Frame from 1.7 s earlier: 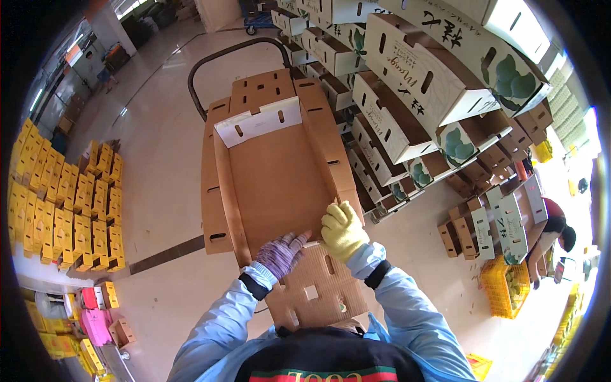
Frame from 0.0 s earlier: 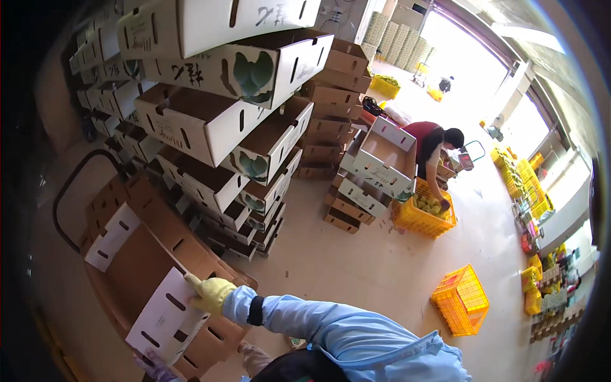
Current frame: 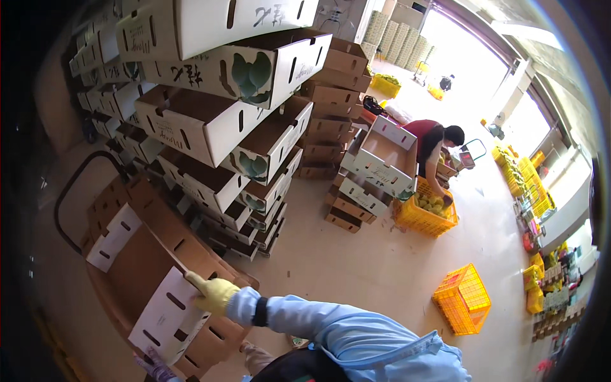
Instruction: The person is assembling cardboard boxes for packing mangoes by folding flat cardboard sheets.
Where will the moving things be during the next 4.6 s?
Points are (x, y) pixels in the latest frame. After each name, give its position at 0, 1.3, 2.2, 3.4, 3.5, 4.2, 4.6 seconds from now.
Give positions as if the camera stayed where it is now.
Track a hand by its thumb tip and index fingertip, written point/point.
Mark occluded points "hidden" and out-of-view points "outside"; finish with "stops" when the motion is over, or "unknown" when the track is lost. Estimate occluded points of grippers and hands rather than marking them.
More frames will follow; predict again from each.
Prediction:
white and brown cardboard mango box: (145, 277) (175, 314) (333, 237) (402, 143) stops
left hand: (147, 349)/(137, 348) (172, 356)/(152, 356) (234, 353)/(216, 339) (298, 305)/(293, 296) (295, 307)/(290, 298) (168, 373)/(155, 368) (138, 348)/(131, 353)
right hand: (203, 307)/(197, 278) (229, 318)/(218, 301) (354, 286)/(351, 279) (348, 255)/(346, 254) (348, 265)/(345, 264) (251, 263)/(247, 256) (209, 256)/(216, 242)

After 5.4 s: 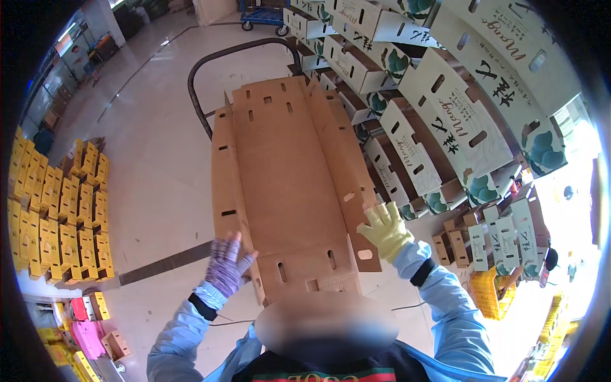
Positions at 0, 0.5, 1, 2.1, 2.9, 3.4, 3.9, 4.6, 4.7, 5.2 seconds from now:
white and brown cardboard mango box: (284, 186) (297, 202) (294, 189) (284, 185) (286, 173) (245, 216) (286, 251) (310, 224) (317, 226) (308, 213)
left hand: (246, 276)/(253, 255) (311, 279)/(310, 262) (320, 267)/(321, 258) (256, 256)/(238, 252) (293, 300)/(293, 273) (311, 243)/(289, 214) (307, 321)/(307, 318) (307, 295)/(295, 281) (310, 299)/(299, 285) (342, 283)/(342, 258)
right hand: (372, 238)/(363, 227) (357, 260)/(359, 256) (379, 332)/(378, 299) (358, 249)/(377, 223) (340, 294)/(332, 276) (307, 357)/(292, 348) (413, 271)/(420, 254) (395, 304)/(395, 284) (391, 302)/(384, 288) (371, 269)/(376, 255)

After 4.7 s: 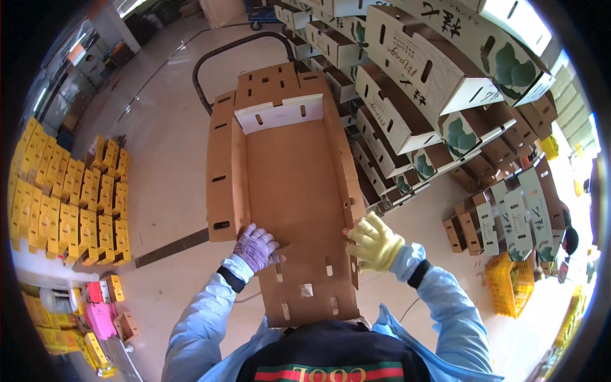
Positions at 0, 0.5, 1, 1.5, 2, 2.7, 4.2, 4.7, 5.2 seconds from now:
white and brown cardboard mango box: (291, 186) (288, 172) (305, 168) (298, 158) (291, 148) (273, 136) (581, 170) (571, 206) (566, 204)
left hand: (283, 258)/(275, 245) (315, 244)/(314, 217) (317, 232)/(316, 218) (316, 230)/(317, 223) (278, 266)/(260, 239) (281, 247)/(280, 221) (379, 255)/(382, 236) (399, 269)/(394, 266) (371, 272)/(372, 263)
right hand: (366, 267)/(353, 247) (343, 227)/(345, 212) (343, 230)/(346, 215) (372, 249)/(377, 209) (337, 197)/(352, 194) (324, 239)/(314, 221) (526, 270)/(533, 260) (564, 246)/(562, 245) (549, 246)/(555, 247)

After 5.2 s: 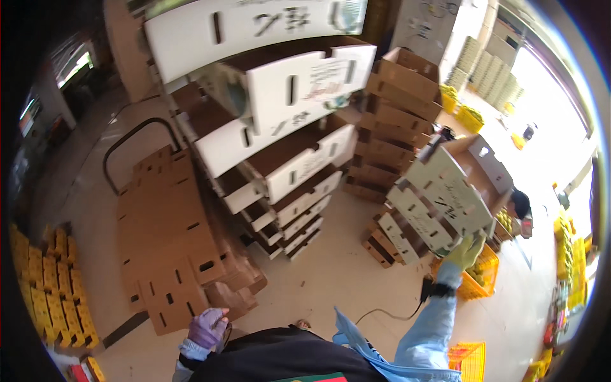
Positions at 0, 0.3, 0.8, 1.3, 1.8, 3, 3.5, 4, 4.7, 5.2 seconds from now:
white and brown cardboard mango box: (164, 234) (164, 234) (142, 218) (120, 214) (107, 219) (118, 217) (116, 227) (120, 230) (123, 224) (119, 244)
left hand: (225, 320)/(225, 312) (160, 299)/(156, 291) (142, 278)/(142, 280) (135, 280)/(124, 267) (136, 297)/(134, 291) (167, 281)/(176, 280) (123, 308)/(134, 291) (151, 283)/(139, 269) (181, 318)/(174, 291) (168, 245)/(161, 232)
right hand: (471, 237)/(483, 233) (294, 275)/(294, 265) (225, 248)/(240, 240) (200, 259)/(206, 238) (189, 253)/(189, 249) (166, 264)/(171, 247) (178, 254)/(189, 245) (181, 277)/(163, 259) (196, 295)/(186, 285) (185, 355)/(179, 349)

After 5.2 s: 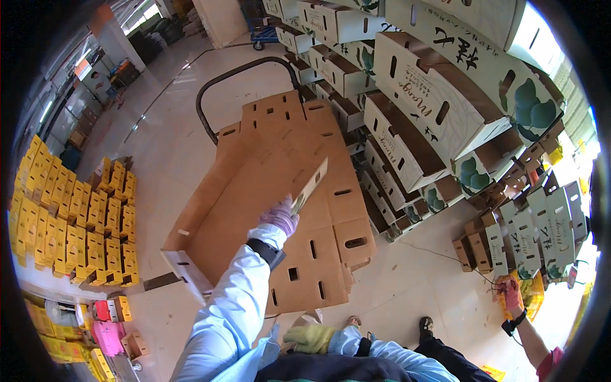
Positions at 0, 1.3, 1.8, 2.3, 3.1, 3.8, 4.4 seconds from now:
white and brown cardboard mango box: (243, 210) (288, 217) (283, 211) (271, 203) (265, 189) (334, 188) (448, 201)
left hand: (299, 213)/(287, 194) (307, 295)/(300, 259) (315, 259)/(313, 253) (283, 247)/(292, 246) (282, 265)/(282, 242) (304, 263)/(293, 268) (434, 267)/(433, 266)
right hand: (295, 346)/(287, 339) (341, 265)/(341, 256) (370, 303)/(377, 282) (332, 226)/(343, 207) (310, 241)/(306, 229) (345, 275)/(344, 266) (484, 272)/(481, 272)

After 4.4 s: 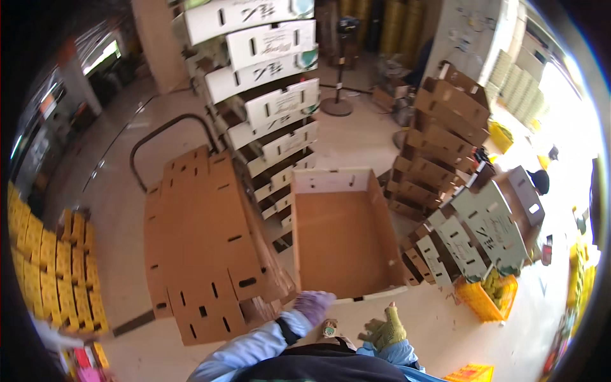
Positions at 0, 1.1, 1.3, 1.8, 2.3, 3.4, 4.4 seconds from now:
white and brown cardboard mango box: (342, 234) (320, 245) (316, 243) (313, 243) (314, 234) stops
white and brown cardboard mango box: (196, 239) (196, 239) (196, 239) (196, 239) (196, 239) (180, 247) (173, 251)
left hand: (328, 303)/(328, 302) (222, 255)/(209, 251) (225, 251)/(212, 247) (224, 249)/(211, 245) (231, 253)/(220, 237) (159, 301)/(152, 303) (214, 300)/(206, 285)
right hand: (389, 303)/(393, 300) (343, 268)/(344, 270) (341, 268)/(340, 270) (340, 267)/(340, 269) (321, 230)/(304, 235) (254, 262)/(266, 255) (229, 288)/(226, 281)

